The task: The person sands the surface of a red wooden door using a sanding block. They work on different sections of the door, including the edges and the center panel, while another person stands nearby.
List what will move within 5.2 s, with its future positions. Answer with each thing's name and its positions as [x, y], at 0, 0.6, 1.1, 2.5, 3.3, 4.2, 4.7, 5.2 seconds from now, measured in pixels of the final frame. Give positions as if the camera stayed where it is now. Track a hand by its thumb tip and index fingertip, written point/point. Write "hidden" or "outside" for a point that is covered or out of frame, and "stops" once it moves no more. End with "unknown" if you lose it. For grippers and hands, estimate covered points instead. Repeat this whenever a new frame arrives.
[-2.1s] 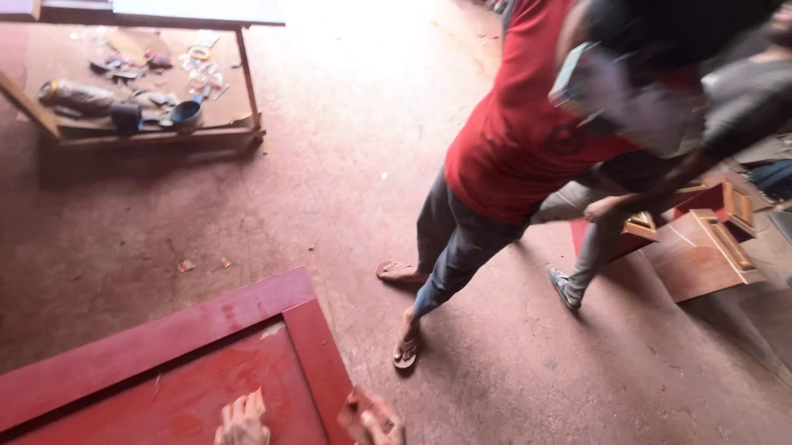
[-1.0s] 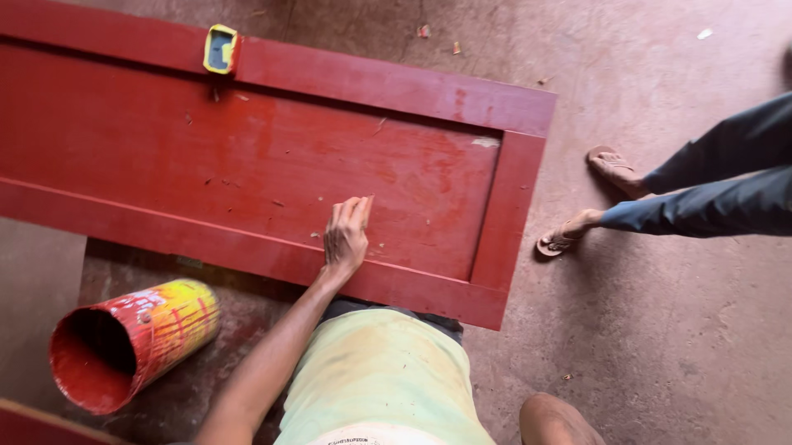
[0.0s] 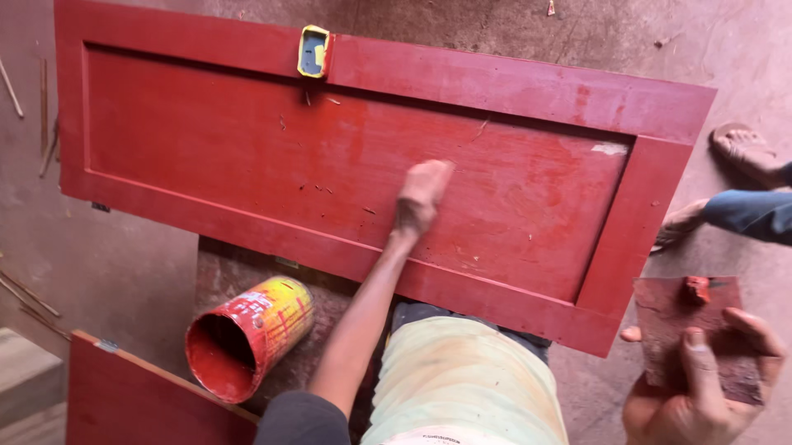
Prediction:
pale putty-smeared scraper blade: [436, 176] [475, 188] [393, 174] [515, 198] [623, 273] [605, 151] [609, 148] [614, 134]
dark red-stained scraper blade: [695, 337] [700, 335] [720, 345] [715, 353] [656, 306] [690, 319] stops
left hand: [432, 180]/[436, 168] [478, 192]/[484, 194] [408, 176]/[411, 174] [512, 205]/[522, 185] [623, 280]/[648, 274] [593, 156]/[616, 133] [593, 159]/[626, 133] [596, 147]/[626, 117]
right hand: [695, 339]/[739, 325] [699, 333]/[739, 320] [717, 339]/[755, 321] [721, 351]/[745, 332] [663, 301]/[657, 279] [699, 316]/[692, 298] stops

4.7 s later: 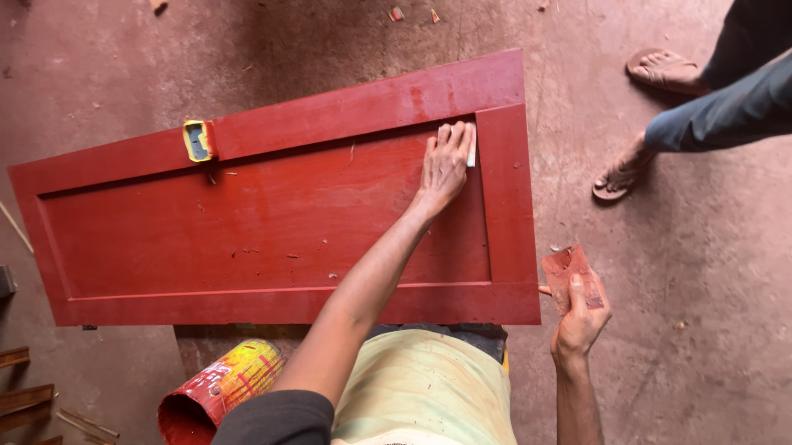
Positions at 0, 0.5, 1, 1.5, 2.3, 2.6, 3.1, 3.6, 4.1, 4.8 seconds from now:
pale putty-smeared scraper blade: [463, 145] [463, 131] [455, 143] [425, 141] [455, 129] [449, 164] [445, 136] [439, 141] [406, 172] [431, 143]
dark red-stained scraper blade: [573, 279] [575, 279] [573, 279] [574, 282] [577, 281] [575, 283] [580, 310] [548, 303] [522, 277] [535, 273]
left hand: [455, 158]/[468, 127] [455, 147]/[463, 114] [447, 157]/[460, 127] [428, 152]/[430, 139] [446, 140]/[459, 113] [439, 164]/[456, 144] [431, 139]/[458, 132] [426, 145]/[451, 138] [399, 170]/[419, 158] [421, 158]/[438, 142]
right hand: [578, 275]/[575, 258] [580, 275]/[576, 258] [577, 276]/[573, 260] [578, 278]/[575, 262] [582, 277]/[578, 261] [580, 279]/[580, 262] [584, 305]/[586, 288] [551, 299]/[550, 285] [527, 272]/[523, 252] [538, 269]/[533, 255]

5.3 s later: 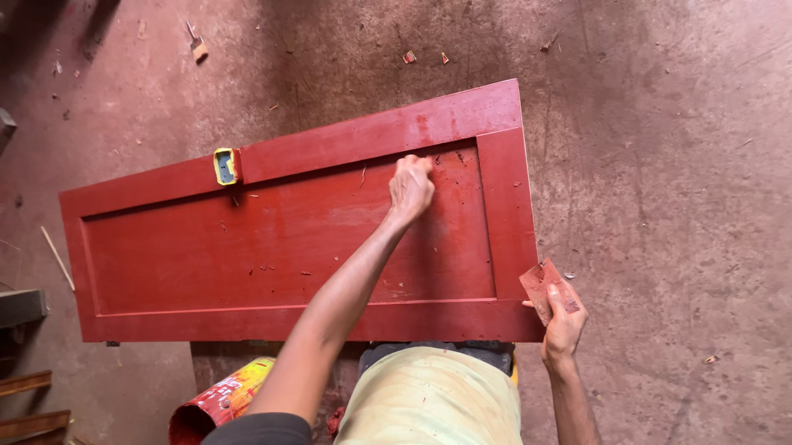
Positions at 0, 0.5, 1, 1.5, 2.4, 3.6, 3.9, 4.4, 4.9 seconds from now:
pale putty-smeared scraper blade: [422, 166] [450, 163] [422, 320] outside outside outside outside outside outside
dark red-stained scraper blade: [548, 290] [566, 291] [482, 321] outside outside outside outside outside [548, 398]
left hand: [424, 175]/[431, 165] [455, 176]/[459, 164] [407, 335]/[428, 311] outside outside outside outside outside outside/[403, 425]
right hand: [552, 286]/[547, 272] [568, 288]/[565, 271] [493, 316]/[478, 302] outside outside outside outside outside [542, 406]/[537, 381]

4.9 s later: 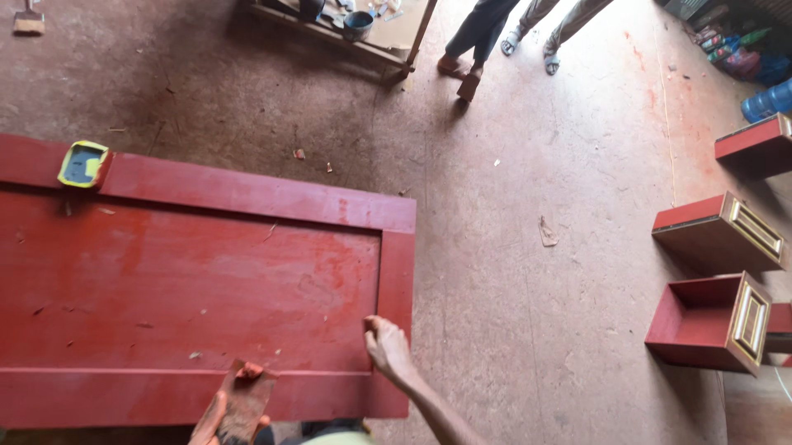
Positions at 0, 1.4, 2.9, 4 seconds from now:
pale putty-smeared scraper blade: [244, 396] outside outside outside
dark red-stained scraper blade: [372, 329] [259, 364] [321, 372] [303, 357]
left hand: [216, 392]/[240, 368] outside/[157, 431] outside outside
right hand: [369, 332]/[367, 320] [272, 364]/[241, 377] [330, 378]/[302, 385] [314, 357]/[302, 354]

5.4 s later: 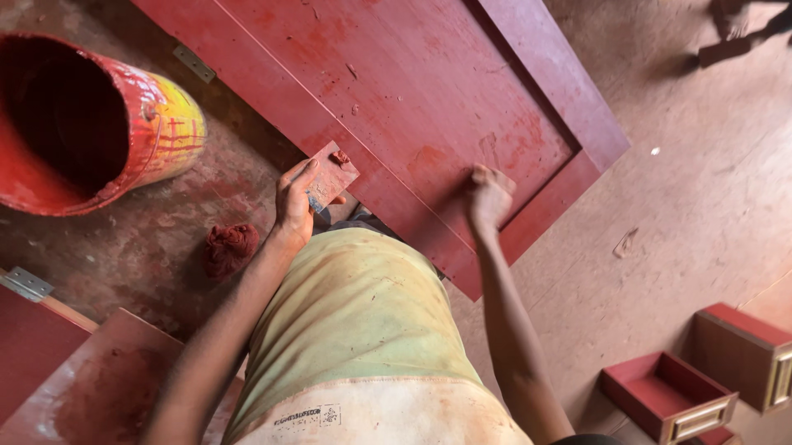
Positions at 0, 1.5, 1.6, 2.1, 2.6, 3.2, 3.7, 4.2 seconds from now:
pale putty-smeared scraper blade: [327, 174] [319, 179] [323, 180] [319, 186] [327, 184] [459, 205] [463, 188] [435, 173]
dark red-stained scraper blade: [484, 177] [458, 204] [451, 202] [442, 210] [460, 211] [484, 236] [531, 270] [513, 271]
left hand: [312, 160]/[329, 159] [310, 164]/[328, 162] [310, 165]/[327, 164] [308, 170]/[325, 170] [310, 169]/[324, 181] [454, 222]/[465, 206] [452, 211]/[470, 197] [424, 187]/[441, 183]
right hand: [477, 186]/[473, 170] [456, 221]/[455, 198] [442, 213]/[448, 190] [456, 218]/[438, 194] [458, 218]/[450, 202] [491, 235]/[484, 221] [533, 269]/[537, 253] [516, 269]/[516, 260]

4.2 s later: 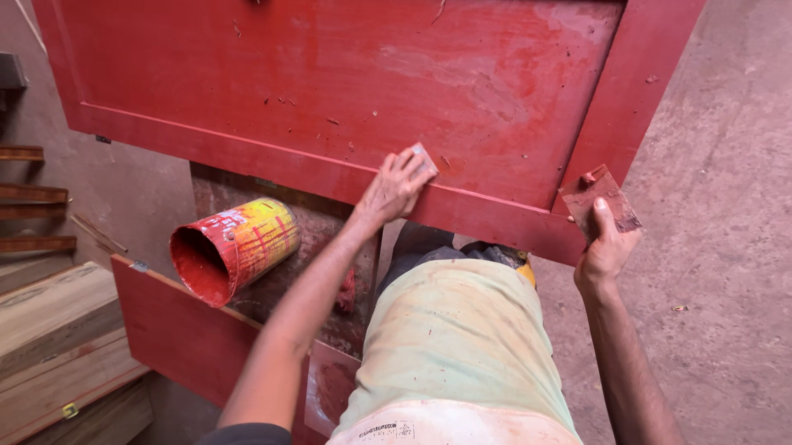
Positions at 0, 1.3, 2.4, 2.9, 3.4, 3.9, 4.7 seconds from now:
pale putty-smeared scraper blade: [418, 163] [457, 104] [475, 140] [484, 147] [445, 130] [489, 159] [434, 124]
dark red-stained scraper blade: [600, 206] [598, 196] [613, 189] [614, 193] [617, 192] [570, 186] [594, 195]
left hand: [418, 181]/[431, 167] [471, 124]/[466, 93] [489, 159]/[493, 134] [502, 159]/[502, 139] [463, 141]/[460, 126] [498, 183]/[505, 155] [441, 133]/[443, 114]
right hand: [599, 203]/[599, 188] [600, 193]/[597, 179] [614, 190]/[610, 180] [617, 190]/[613, 179] [620, 188]/[616, 175] [574, 182]/[566, 168] [599, 198]/[591, 192]

